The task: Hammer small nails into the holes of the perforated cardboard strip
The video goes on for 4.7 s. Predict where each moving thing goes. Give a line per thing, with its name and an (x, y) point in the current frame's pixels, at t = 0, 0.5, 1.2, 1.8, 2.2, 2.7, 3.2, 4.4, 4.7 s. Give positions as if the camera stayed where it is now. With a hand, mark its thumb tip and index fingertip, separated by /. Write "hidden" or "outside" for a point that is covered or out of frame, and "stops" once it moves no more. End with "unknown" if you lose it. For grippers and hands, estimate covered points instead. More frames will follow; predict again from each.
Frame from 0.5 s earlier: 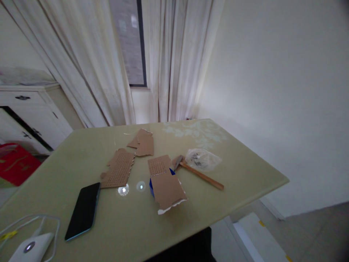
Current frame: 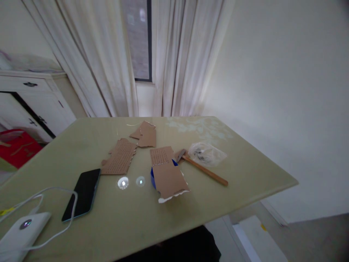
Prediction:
long perforated cardboard strip with a torn white edge: (168, 173) (168, 173) (166, 175) (174, 169) (171, 167) (168, 167) (175, 168) (172, 170) (172, 171)

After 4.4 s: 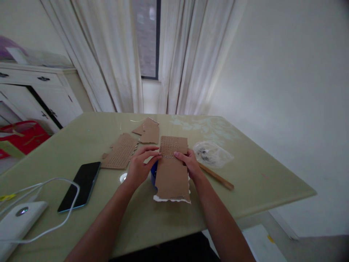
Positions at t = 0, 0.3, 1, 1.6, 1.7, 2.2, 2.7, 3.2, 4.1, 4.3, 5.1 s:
left hand: (160, 154)/(161, 154) (159, 157)/(163, 158) (140, 155)/(140, 158) (160, 157)/(162, 155) (160, 156)/(162, 157) (158, 157)/(161, 159) (156, 153)/(159, 148) (159, 155)/(160, 156) (157, 156)/(159, 157) (159, 157)/(160, 157) (160, 157)/(162, 157)
right hand: (174, 153)/(173, 152) (173, 154)/(171, 153) (179, 147)/(176, 148) (179, 149)/(174, 152) (179, 151)/(174, 152) (172, 158)/(170, 154) (172, 155)/(172, 153) stops

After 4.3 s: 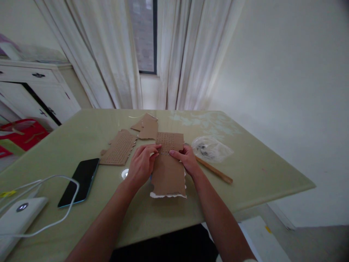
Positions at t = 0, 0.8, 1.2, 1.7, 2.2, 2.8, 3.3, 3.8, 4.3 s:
long perforated cardboard strip with a torn white edge: (169, 164) (170, 163) (170, 165) (170, 165) (169, 166) (175, 157) (172, 161) (171, 165) (169, 163)
left hand: (157, 153)/(158, 153) (158, 153)/(161, 153) (158, 153)/(160, 153) (158, 154)/(160, 154) (155, 153)/(158, 152) (134, 152)/(134, 154) (155, 150)/(159, 144) (157, 154)/(160, 156) (153, 149)/(158, 144)
right hand: (169, 152)/(169, 149) (171, 151)/(171, 148) (171, 151)/(170, 149) (171, 151)/(170, 148) (170, 152)/(170, 150) (179, 143)/(178, 144) (176, 149)/(174, 145) (174, 154)/(171, 150) (171, 152)/(171, 149)

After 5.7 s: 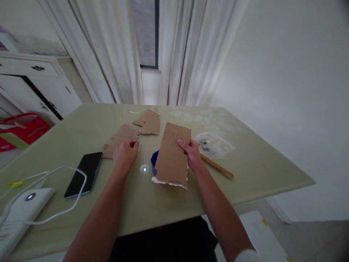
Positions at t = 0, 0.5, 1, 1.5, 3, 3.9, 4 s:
long perforated cardboard strip with a torn white edge: (173, 154) (174, 155) (174, 157) (173, 158) (170, 161) (172, 155) (174, 154)
left hand: (137, 142)/(136, 144) (140, 142)/(141, 142) (162, 149)/(164, 149) (160, 147)/(162, 149) (163, 150)/(166, 149) (135, 143)/(136, 144) (140, 140)/(141, 140)
right hand: (178, 141)/(177, 140) (178, 141)/(177, 141) (178, 146)/(176, 142) (175, 148)/(175, 144) (171, 149)/(171, 144) (177, 143)/(176, 141) (178, 142)/(177, 140)

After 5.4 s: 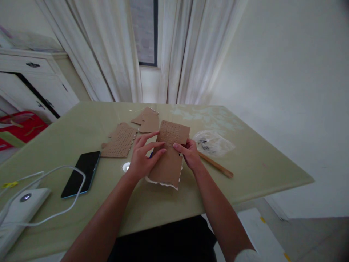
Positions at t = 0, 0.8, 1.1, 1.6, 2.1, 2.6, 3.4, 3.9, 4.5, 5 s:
long perforated cardboard strip with a torn white edge: (168, 153) (167, 159) (167, 158) (169, 153) (169, 153) (167, 159) (164, 160) (167, 154) (168, 159) (167, 159)
left hand: (163, 148)/(164, 144) (162, 149)/(165, 149) (160, 148)/(164, 145) (131, 143)/(131, 144) (139, 141)/(140, 140) (163, 152)/(165, 152) (159, 149)/(164, 149) (153, 142)/(154, 136) (163, 150)/(166, 151) (162, 151)/(166, 151)
right hand: (173, 145)/(174, 141) (170, 148)/(171, 144) (170, 147)/(170, 143) (176, 142)/(175, 139) (176, 142)/(175, 141) (174, 150)/(172, 144) (170, 152)/(171, 150) (172, 145)/(172, 144) (170, 147)/(171, 148) (170, 147)/(171, 147)

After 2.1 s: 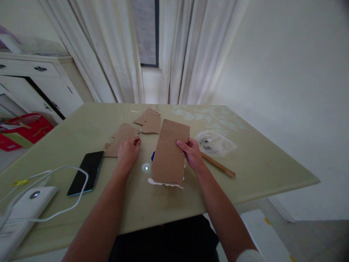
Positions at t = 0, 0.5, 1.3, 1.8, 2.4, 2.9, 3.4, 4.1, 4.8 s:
long perforated cardboard strip with a torn white edge: (171, 152) (168, 158) (166, 159) (168, 154) (169, 159) (169, 159) (170, 155) (172, 154) (171, 159)
left hand: (141, 141)/(142, 140) (165, 151)/(166, 152) (161, 149)/(166, 149) (155, 142)/(156, 136) (164, 150)/(168, 151) (163, 150)/(167, 150) (141, 134)/(142, 133) (136, 143)/(137, 144) (167, 154)/(168, 154)
right hand: (178, 142)/(177, 141) (176, 149)/(174, 144) (172, 151)/(172, 149) (173, 145)/(173, 144) (171, 147)/(172, 147) (172, 147)/(173, 147) (174, 144)/(174, 142) (177, 142)/(176, 141) (178, 146)/(176, 144)

